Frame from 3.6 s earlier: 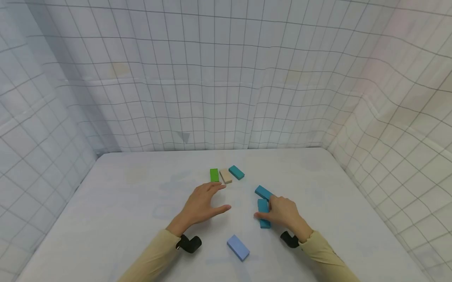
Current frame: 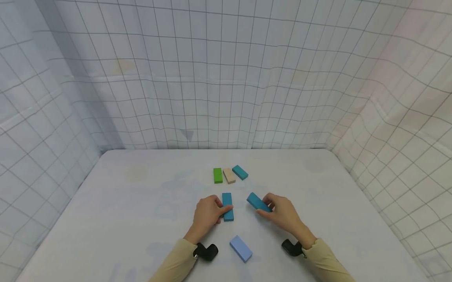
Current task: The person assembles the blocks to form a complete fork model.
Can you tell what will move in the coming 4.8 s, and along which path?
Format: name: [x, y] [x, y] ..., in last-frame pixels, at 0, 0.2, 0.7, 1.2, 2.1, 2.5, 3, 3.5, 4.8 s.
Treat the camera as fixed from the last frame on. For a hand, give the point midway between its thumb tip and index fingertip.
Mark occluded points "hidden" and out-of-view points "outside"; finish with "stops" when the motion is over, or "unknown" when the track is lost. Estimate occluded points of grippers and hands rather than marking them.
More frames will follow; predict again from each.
long blue block: [259, 204] [258, 204] [257, 202] [250, 195] [236, 188] [234, 189] stops
left hand: [220, 208] [219, 208] [224, 213] [224, 212] [227, 215] stops
right hand: [252, 208] [251, 208] [250, 205] [245, 197] [231, 189] stops

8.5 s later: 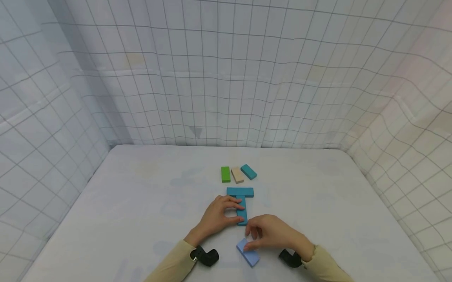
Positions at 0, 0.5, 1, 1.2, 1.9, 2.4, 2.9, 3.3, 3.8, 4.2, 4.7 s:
light periwinkle block: [248, 252] [248, 252] [253, 247] [256, 245] [257, 247] [252, 247] [245, 244] [244, 242] [244, 240] stops

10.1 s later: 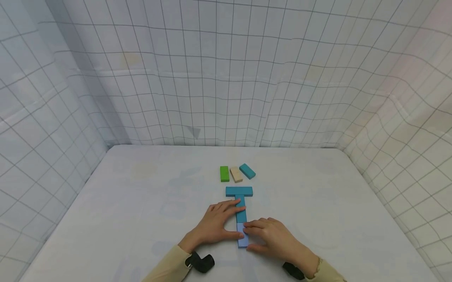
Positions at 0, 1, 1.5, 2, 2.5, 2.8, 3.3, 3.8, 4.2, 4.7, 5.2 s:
short teal block: [247, 171] [247, 171] [247, 171] [247, 172] [250, 172] [252, 175] [252, 175] [251, 177] stops
right hand: [238, 239] [242, 202] [241, 168] [237, 168] [240, 171] [243, 172] [246, 176] [245, 178] stops

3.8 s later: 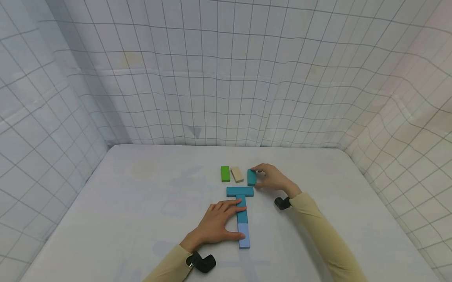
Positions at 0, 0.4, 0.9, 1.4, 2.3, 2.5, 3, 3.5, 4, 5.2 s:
right hand: [246, 178] [245, 180] [244, 181] [245, 181] [245, 181] [245, 181] [237, 173] [229, 175] stops

